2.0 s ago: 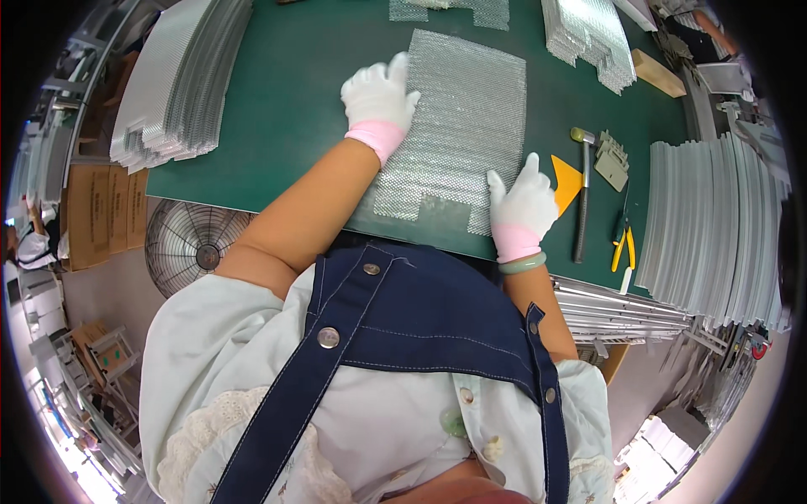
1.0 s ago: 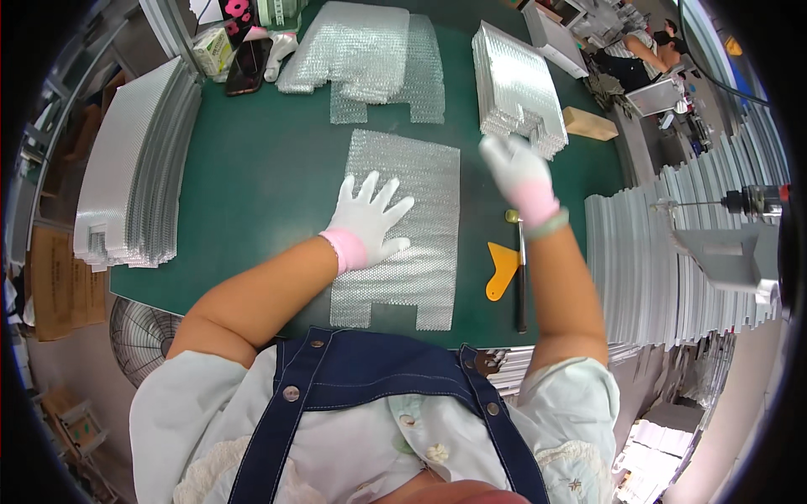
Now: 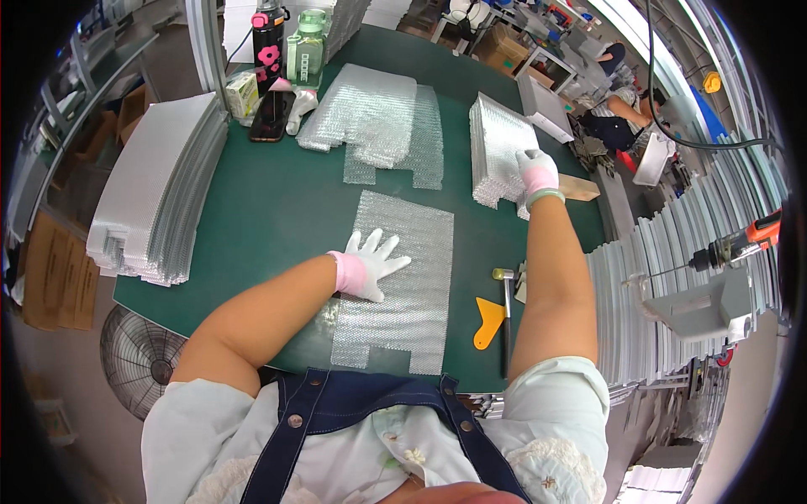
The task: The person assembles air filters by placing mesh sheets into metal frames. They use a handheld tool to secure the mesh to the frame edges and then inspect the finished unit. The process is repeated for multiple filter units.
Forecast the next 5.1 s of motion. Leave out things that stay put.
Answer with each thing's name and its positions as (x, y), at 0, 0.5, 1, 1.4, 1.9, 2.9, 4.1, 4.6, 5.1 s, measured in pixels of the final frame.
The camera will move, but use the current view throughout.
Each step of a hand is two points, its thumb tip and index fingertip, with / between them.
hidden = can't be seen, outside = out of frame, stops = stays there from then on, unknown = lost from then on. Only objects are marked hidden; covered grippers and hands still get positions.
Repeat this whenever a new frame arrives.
notched metal mesh sheet: (508, 139) (511, 134) (511, 143) (533, 122) (505, 136) (510, 150) (410, 298) (396, 293) (394, 293)
right hand: (516, 154)/(525, 155) (496, 161)/(511, 163) (524, 140)/(548, 147) (547, 138)/(569, 145) (529, 163)/(545, 162) (523, 177)/(527, 176) (451, 345)/(476, 317) (426, 342)/(451, 323) (424, 342)/(450, 321)

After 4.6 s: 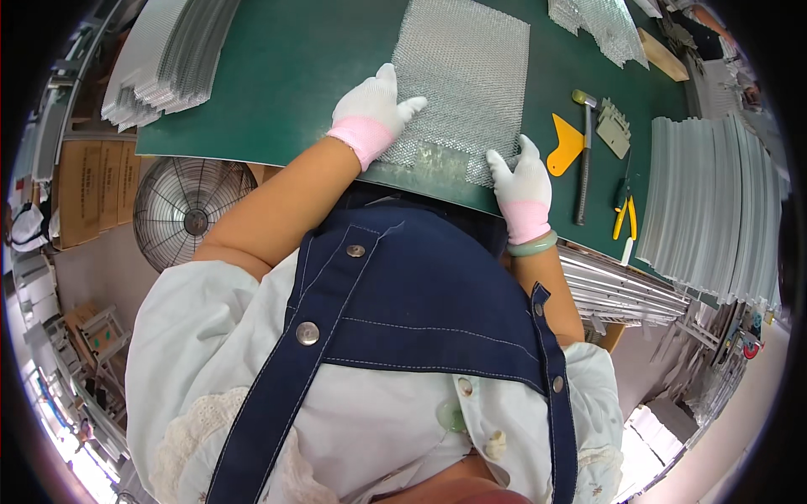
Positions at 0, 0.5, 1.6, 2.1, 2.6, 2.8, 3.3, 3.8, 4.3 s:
notched metal mesh sheet: (456, 86) (454, 86) (448, 112) stops
gray plastic latch: (613, 134) (613, 134) (597, 144) (436, 229) (431, 214) (425, 208) (421, 203) (428, 202) (426, 191)
left hand: (424, 103)/(385, 71) (414, 99)/(381, 70) (383, 222)/(366, 226) (395, 184)/(401, 184) (396, 185)/(406, 188) (396, 188)/(412, 191) (397, 200)/(399, 204) (401, 220)/(401, 226) (436, 160)/(464, 127)
right hand: (490, 154)/(522, 140) (488, 153)/(520, 137) (596, 160)/(607, 145) (446, 238)/(437, 224) (435, 223)/(432, 212) (432, 219)/(427, 209) (473, 204)/(461, 207) (473, 211)/(456, 213) (426, 201)/(405, 203)

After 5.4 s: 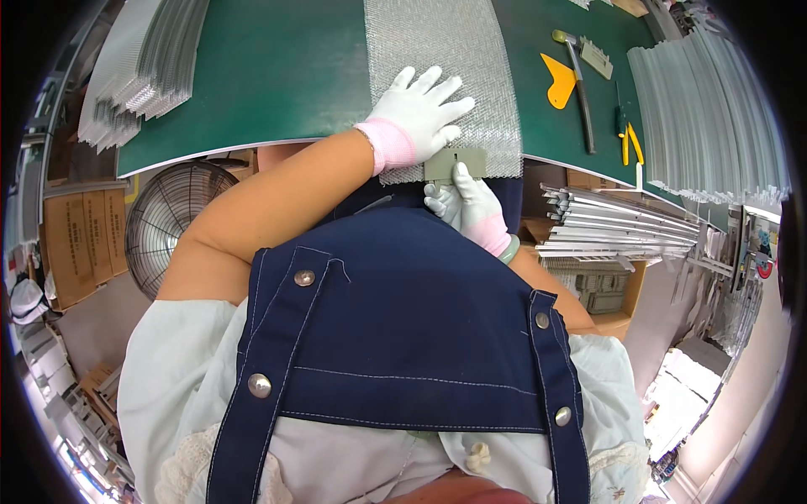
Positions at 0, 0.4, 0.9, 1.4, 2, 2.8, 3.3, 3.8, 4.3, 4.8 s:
gray plastic latch: (455, 164) (472, 168) (415, 188) stops
bendable metal frame strip: hidden hidden hidden (585, 228) (449, 241) (425, 226) (424, 230) (417, 211) stops
left hand: (452, 128)/(470, 99) (453, 128)/(471, 100) (429, 161)/(474, 123) (572, 255)/(590, 207) (386, 51)/(387, 56) (358, 162)/(338, 175) (362, 183)/(359, 195) (349, 166)/(349, 174) (348, 173)/(346, 171) (355, 171)/(361, 159)
right hand: (463, 163)/(444, 163) (463, 160)/(445, 155) (559, 228)/(561, 236) (568, 225)/(532, 226) (586, 227)/(631, 194) (496, 181)/(510, 157) (495, 193)/(491, 202) (493, 176)/(487, 184) (494, 180)/(485, 183) (490, 172)/(483, 175)

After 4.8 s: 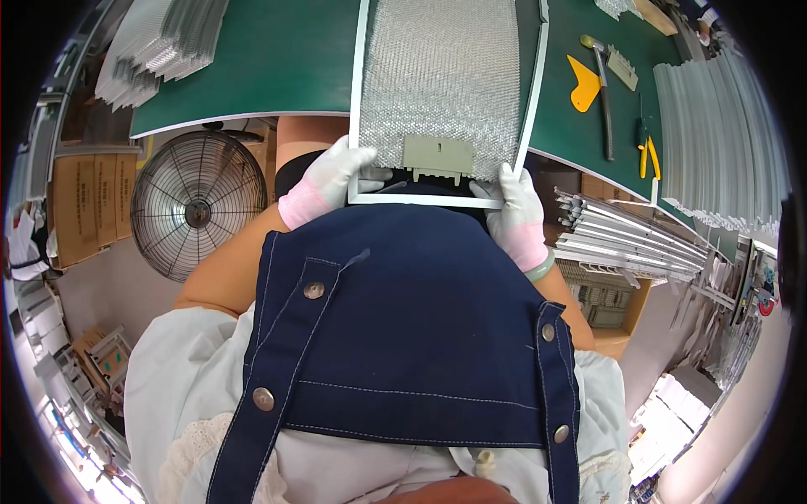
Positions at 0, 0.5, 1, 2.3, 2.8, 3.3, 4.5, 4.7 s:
notched metal mesh sheet: (441, 78) (434, 100) (437, 111) (437, 96) (437, 97) (436, 99) (433, 101) (435, 90)
gray plastic latch: (438, 155) (423, 164) (424, 171) (424, 154) (424, 157) (425, 157) (424, 169) (428, 173)
bendable metal frame strip: (426, 200) (430, 184) (427, 177) (428, 173) (429, 175) (429, 176) (429, 187) (435, 195)
left hand: (369, 148)/(376, 138) (378, 128)/(380, 120) (387, 124)/(396, 127) (384, 127)/(383, 132) (383, 127)/(385, 137) (385, 130)/(386, 135) (370, 129)/(375, 143) (378, 140)/(386, 141)
right hand: (505, 164)/(498, 167) (504, 159)/(495, 151) (494, 153)/(487, 147) (497, 154)/(492, 165) (501, 154)/(498, 167) (500, 157)/(495, 161) (507, 159)/(493, 164) (516, 163)/(502, 164)

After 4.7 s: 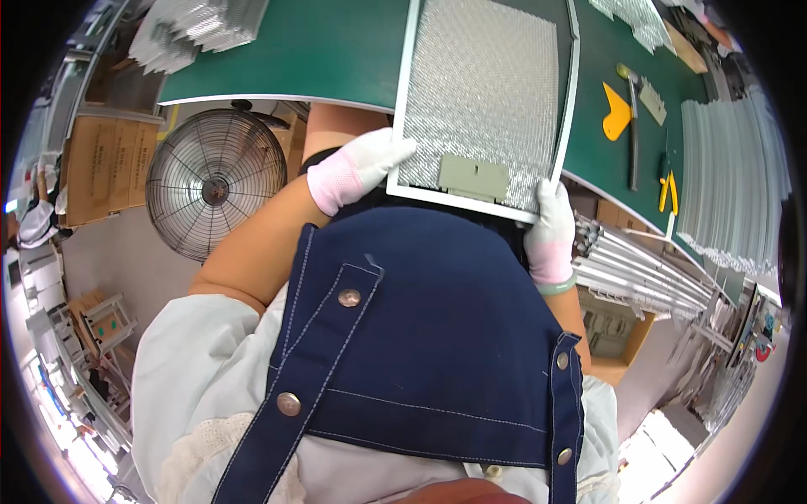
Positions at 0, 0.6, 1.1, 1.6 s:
notched metal mesh sheet: (482, 98) (477, 101) (480, 113) (481, 122)
gray plastic latch: (473, 178) (458, 186) (455, 200) (456, 216)
bendable metal frame strip: (462, 203) (448, 214) (434, 218) (430, 232)
left hand: (412, 141)/(419, 143) (410, 112)/(412, 123) (424, 77)/(423, 90) (433, 82)/(437, 84)
right hand: (544, 181)/(530, 181) (536, 180)/(520, 181) (539, 184)/(521, 173) (543, 199)/(532, 190)

